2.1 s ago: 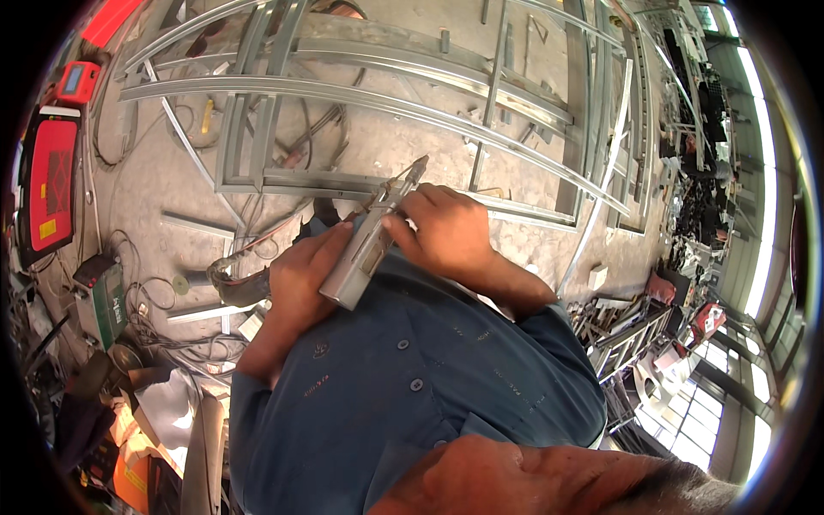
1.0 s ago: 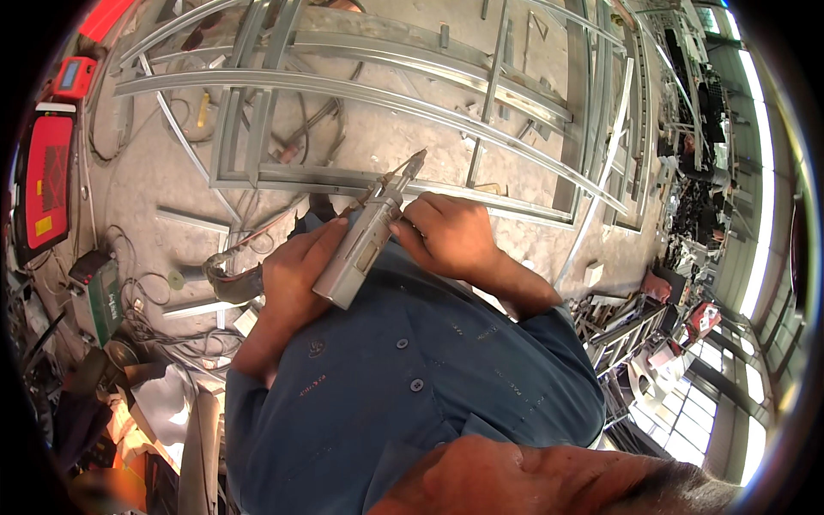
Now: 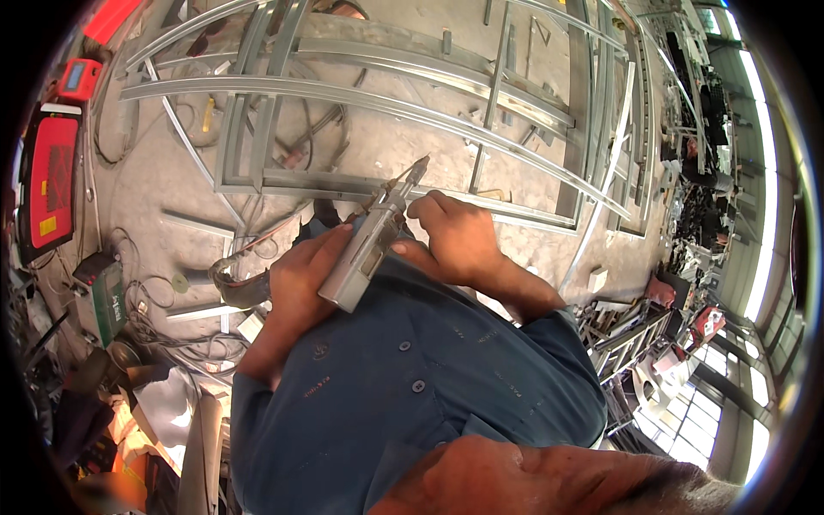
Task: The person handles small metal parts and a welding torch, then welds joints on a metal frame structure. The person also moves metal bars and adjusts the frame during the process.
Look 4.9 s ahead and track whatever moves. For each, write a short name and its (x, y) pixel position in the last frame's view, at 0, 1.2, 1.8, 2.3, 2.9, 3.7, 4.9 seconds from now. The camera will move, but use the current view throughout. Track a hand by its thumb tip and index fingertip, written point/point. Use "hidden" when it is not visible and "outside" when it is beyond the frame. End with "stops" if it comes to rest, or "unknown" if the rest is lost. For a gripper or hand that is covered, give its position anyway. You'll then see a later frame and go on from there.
silver handheld laser welding torch: (366, 247) (361, 249) (361, 249) (360, 246) (363, 246) (375, 208) (326, 109)
left hand: (345, 267)/(347, 228) (342, 269)/(343, 228) (342, 268)/(343, 227) (341, 267)/(341, 226) (341, 265)/(344, 224) (351, 246)/(358, 194) (295, 115)/(328, 91)
right hand: (397, 244)/(416, 215) (395, 241)/(410, 225) (399, 238)/(411, 224) (399, 231)/(408, 219) (397, 224)/(403, 211) (418, 190)/(432, 166) (439, 198)/(447, 227)

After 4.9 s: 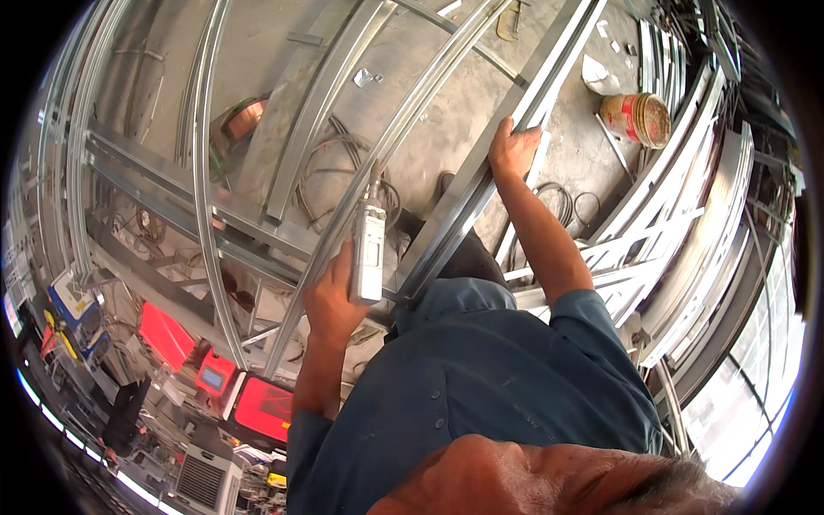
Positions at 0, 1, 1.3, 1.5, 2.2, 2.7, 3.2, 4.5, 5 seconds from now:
silver handheld laser welding torch: (368, 241) (363, 234) (364, 235) (363, 235) (361, 240) (361, 244) (362, 243) (302, 205) (309, 201)
left hand: (364, 276)/(348, 237) (362, 267)/(341, 232) (362, 268)/(341, 231) (363, 269)/(340, 233) (360, 275)/(338, 238) (358, 278)/(337, 243) (358, 279)/(337, 241) (299, 232)/(298, 219) (308, 224)/(307, 219)

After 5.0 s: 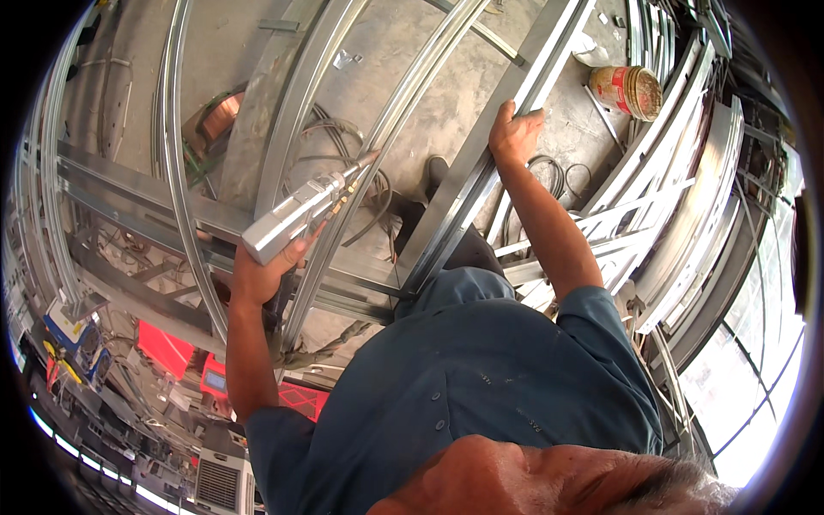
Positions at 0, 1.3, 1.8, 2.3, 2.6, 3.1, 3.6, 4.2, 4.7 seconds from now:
silver handheld laser welding torch: (301, 211) (303, 222) (301, 225) (294, 260) (326, 354) (329, 351) (324, 328) (323, 327) (331, 334)
left hand: (303, 238)/(300, 230) (308, 253)/(301, 232) (304, 256)/(297, 240) (305, 305)/(280, 275) (347, 381)/(309, 355) (355, 372)/(326, 355) (342, 348)/(318, 329) (341, 350)/(315, 329) (342, 354)/(312, 336)
right hand: (508, 102)/(538, 112) (509, 102)/(543, 111) (509, 102)/(541, 111) (509, 103)/(542, 111) (506, 98)/(533, 107) (473, 141)/(520, 136) (465, 150)/(519, 148) stops

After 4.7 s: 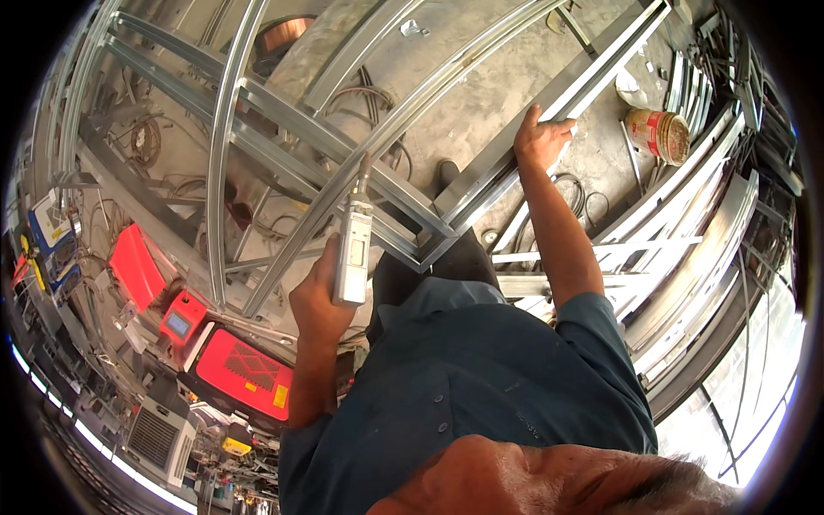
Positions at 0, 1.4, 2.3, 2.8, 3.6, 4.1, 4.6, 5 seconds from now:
silver handheld laser welding torch: (354, 239) (351, 241) (342, 244) (324, 256) (287, 207) stops
left hand: (357, 272)/(331, 235) (356, 273)/(330, 238) (346, 277)/(322, 246) (332, 296)/(316, 264) (286, 239)/(282, 222) (284, 234)/(280, 217) (283, 236)/(282, 211) (282, 239)/(279, 209)

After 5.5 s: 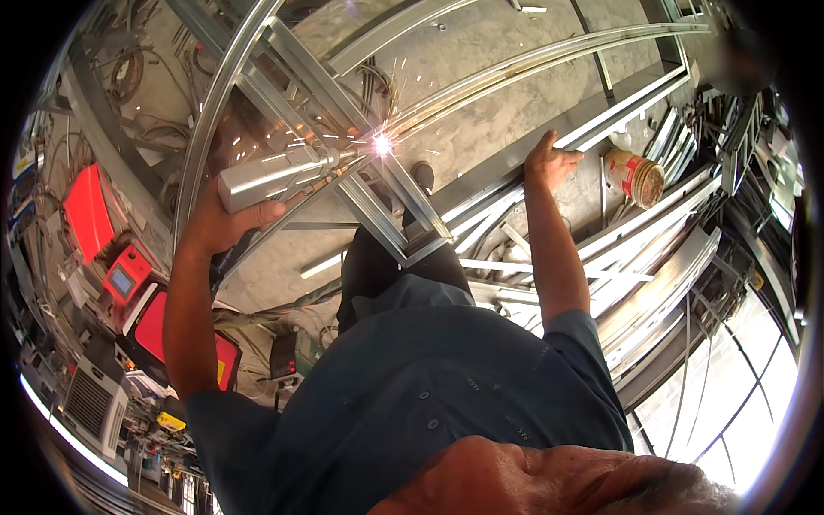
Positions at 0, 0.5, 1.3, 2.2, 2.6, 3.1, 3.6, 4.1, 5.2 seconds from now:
silver handheld laser welding torch: (287, 173) (268, 186) (250, 346) (212, 364) (224, 340) (220, 337) (219, 334) (214, 337) (212, 343)
left hand: (282, 208)/(275, 172) (262, 234)/(252, 197) (279, 369)/(258, 362) (224, 383)/(198, 362) (231, 360)/(209, 339) (229, 357)/(207, 334) (226, 355)/(205, 332) (222, 362)/(200, 334) (219, 365)/(200, 337)
right hand: (550, 132)/(585, 158) (550, 132)/(585, 159) (538, 130)/(577, 153) (449, 190)/(494, 209) (448, 192)/(493, 210) (447, 190)/(493, 209) (447, 190)/(494, 210) (451, 188)/(489, 208) (448, 190)/(496, 210)

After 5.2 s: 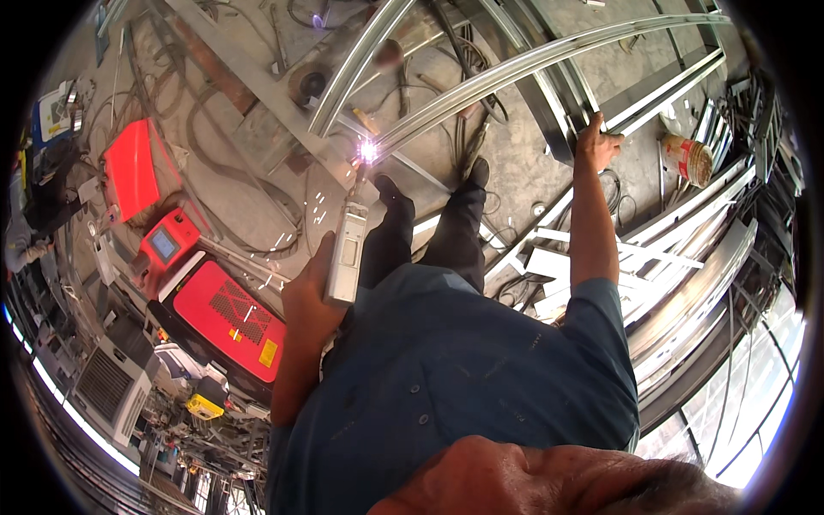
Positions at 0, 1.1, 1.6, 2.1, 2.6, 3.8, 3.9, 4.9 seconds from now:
silver handheld laser welding torch: (348, 241) (355, 238) (280, 201) (305, 158) (312, 157) (316, 155) (315, 155) (309, 160)
left hand: (349, 277)/(328, 231) (355, 277)/(333, 229) (282, 247)/(277, 222) (292, 188)/(297, 174) (299, 183)/(302, 174) (307, 181)/(306, 163) (305, 182)/(306, 163) (299, 189)/(302, 169)

